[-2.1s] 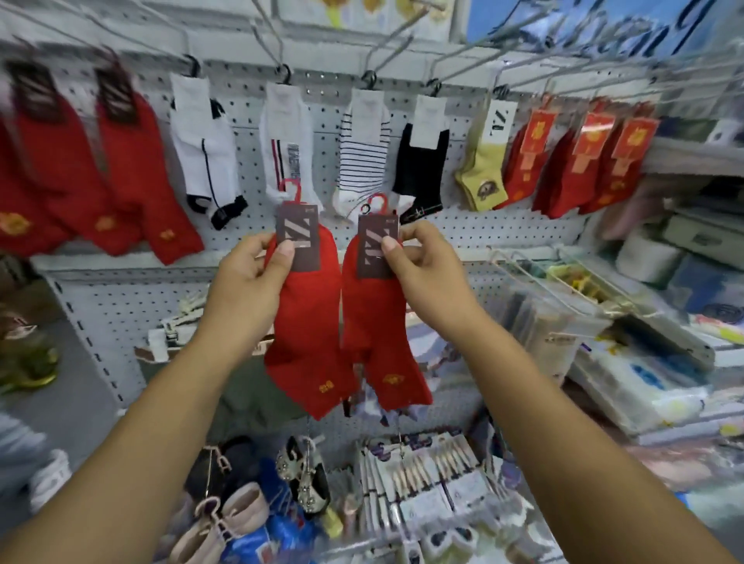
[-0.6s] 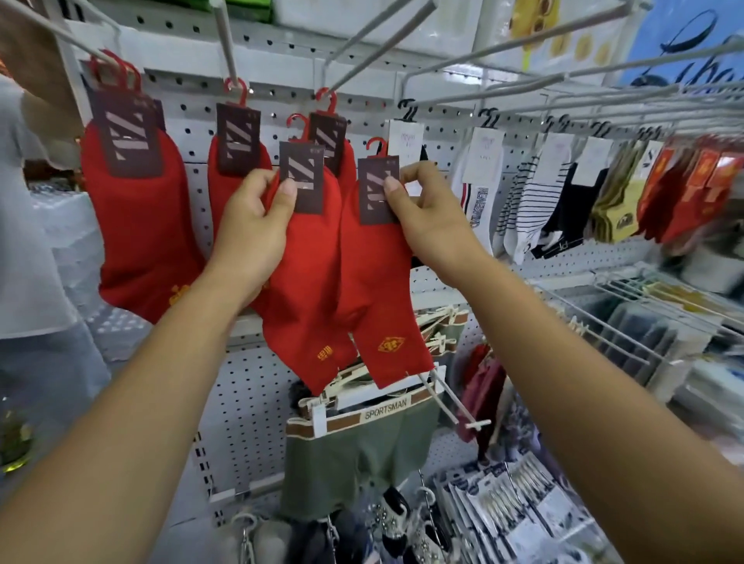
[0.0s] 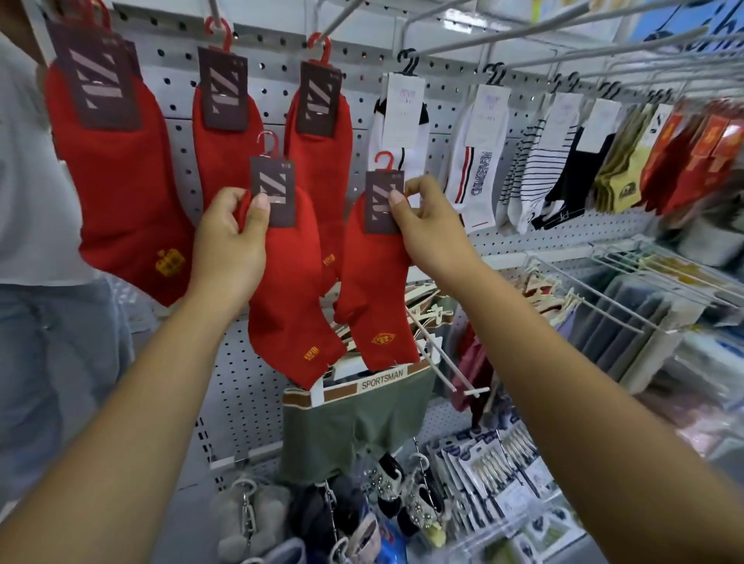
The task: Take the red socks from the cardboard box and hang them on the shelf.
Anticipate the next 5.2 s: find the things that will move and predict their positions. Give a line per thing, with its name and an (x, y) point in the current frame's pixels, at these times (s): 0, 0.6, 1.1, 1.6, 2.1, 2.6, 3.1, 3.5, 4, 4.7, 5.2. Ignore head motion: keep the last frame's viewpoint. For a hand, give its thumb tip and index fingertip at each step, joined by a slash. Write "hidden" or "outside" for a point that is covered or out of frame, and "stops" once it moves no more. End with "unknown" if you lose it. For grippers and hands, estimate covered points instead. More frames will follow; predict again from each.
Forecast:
red socks with grey tag and gold diamond emblem: (378, 273) (332, 364) (248, 203) (240, 186) (217, 149) (217, 149) (217, 149) (217, 149) (217, 149) (217, 149) hidden
red socks with grey tag and small gold characters: (288, 279) (228, 349) (171, 289) (178, 286) (204, 297) (241, 268) (313, 239) (345, 185) (342, 182) (358, 188) hidden
left hand: (262, 193)/(264, 208) (180, 269)/(182, 279) (113, 220)/(123, 235) (125, 215)/(137, 229) (155, 208)/(172, 216) (233, 306)/(227, 307) (269, 229)/(255, 216) (292, 74)/(259, 40) (271, 64)/(215, 19) (319, 327)/(287, 284) outside
right hand: (393, 194)/(398, 203) (334, 273)/(337, 285) (268, 108)/(269, 109) (243, 99)/(251, 102) (225, 207)/(229, 216) (268, 207)/(268, 229) (334, 186)/(335, 208) (352, 106)/(352, 119) (340, 115)/(341, 120) (392, 304)/(390, 262) outside

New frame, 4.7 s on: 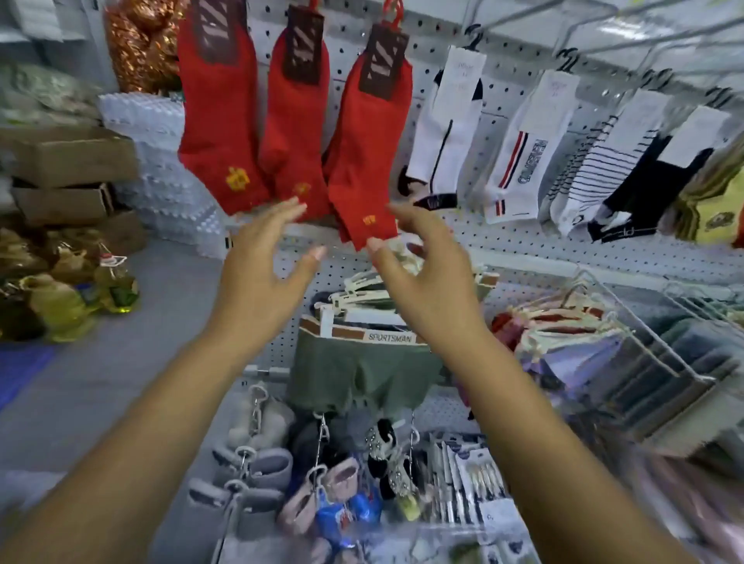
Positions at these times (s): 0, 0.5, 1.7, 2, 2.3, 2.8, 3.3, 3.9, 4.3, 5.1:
left hand: (319, 248)/(305, 208) outside outside outside outside outside outside outside outside outside
right hand: (376, 239)/(388, 208) outside outside outside outside outside outside outside outside outside

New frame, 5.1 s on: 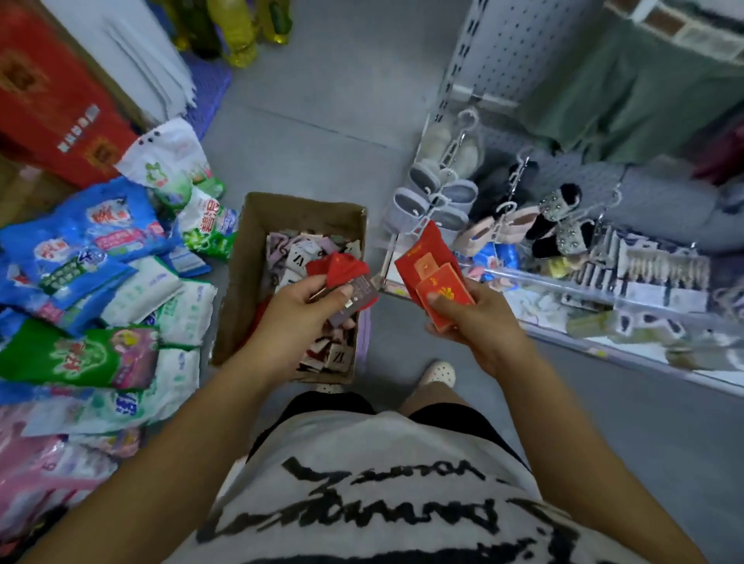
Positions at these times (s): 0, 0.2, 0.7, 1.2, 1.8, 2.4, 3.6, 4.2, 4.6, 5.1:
red socks with grey tag and gold diamond emblem: (346, 283) (435, 261) (668, 299) outside outside outside outside outside outside outside
red socks with red and gold tag: (432, 276) (497, 287) (700, 356) outside outside outside outside outside outside outside
left hand: (351, 284)/(358, 276) (427, 247)/(434, 269) (673, 290)/(666, 302) outside outside outside outside outside unknown
right hand: (430, 296)/(435, 288) (502, 302)/(519, 284) (701, 330)/(703, 322) outside outside outside outside outside outside outside

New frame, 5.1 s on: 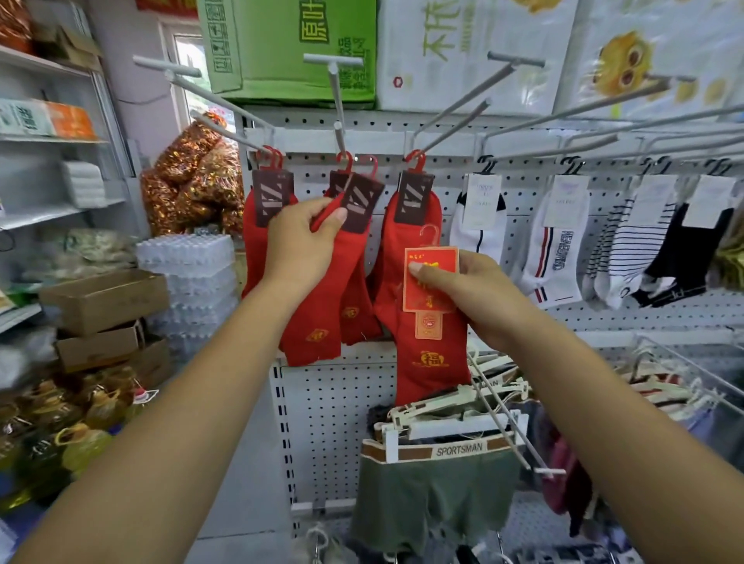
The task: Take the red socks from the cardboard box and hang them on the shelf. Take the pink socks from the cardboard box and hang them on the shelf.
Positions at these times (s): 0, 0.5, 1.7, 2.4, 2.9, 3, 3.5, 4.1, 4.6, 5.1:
red socks with red and gold tag: (430, 326) (439, 326) outside outside outside outside outside outside outside hidden
left hand: (342, 210)/(351, 208) (334, 207)/(344, 210) outside outside outside outside outside outside outside outside
right hand: (413, 266)/(411, 265) (427, 265)/(424, 264) outside outside outside outside outside outside outside outside

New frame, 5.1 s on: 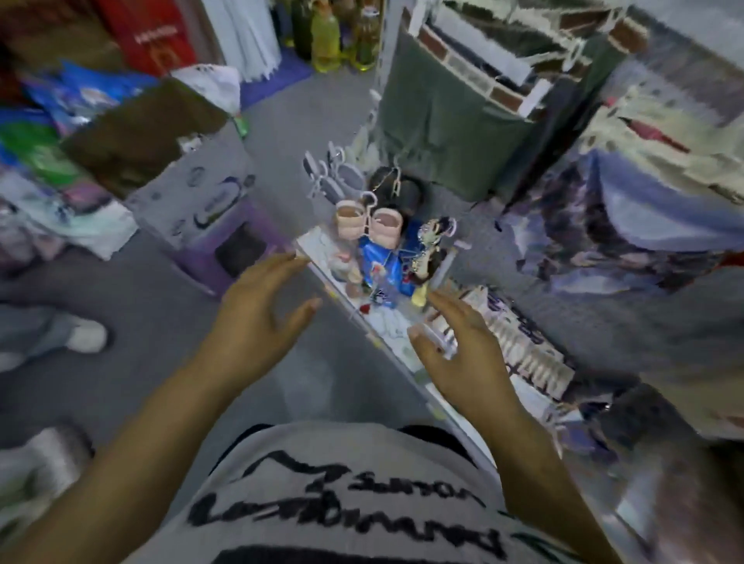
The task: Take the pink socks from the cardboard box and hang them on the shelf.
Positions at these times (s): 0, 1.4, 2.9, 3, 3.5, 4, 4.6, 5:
pink bear socks with white tag: hidden hidden (112, 90) (108, 85) (108, 96) (167, 130) (212, 199) (284, 350)
lilac bear socks with white tag: hidden hidden (111, 103) (107, 100) (92, 96) (96, 109) (187, 157) (262, 291)
left hand: (318, 306)/(305, 269) (80, 159)/(61, 174) (90, 99)/(118, 118) (92, 93)/(122, 106) (100, 84)/(110, 99) (100, 100)/(100, 111) (184, 167)/(191, 159) (258, 288)/(268, 287)
right hand: (412, 333)/(426, 294) (155, 120)/(168, 115) (129, 86)/(133, 90) (124, 84)/(126, 89) (128, 85)/(122, 107) (160, 121)/(180, 130) (216, 186)/(226, 193) (291, 356)/(288, 360)

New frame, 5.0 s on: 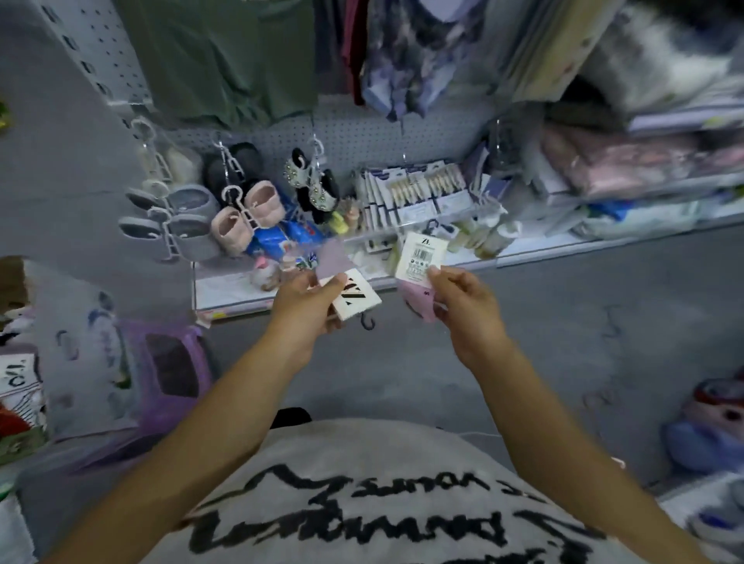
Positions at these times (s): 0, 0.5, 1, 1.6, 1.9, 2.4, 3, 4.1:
pink bear socks with white tag: (418, 277) (472, 257) (539, 189) (681, 97) outside outside outside outside
lilac bear socks with white tag: (343, 279) (461, 247) (520, 161) (667, 48) outside outside outside outside
left hand: (341, 278)/(340, 274) (497, 251)/(484, 255) (537, 164)/(532, 166) (672, 45)/(655, 13) outside outside outside outside
right hand: (430, 271)/(429, 278) (489, 280)/(484, 269) (554, 186)/(559, 186) (712, 72)/(707, 75) outside outside outside outside

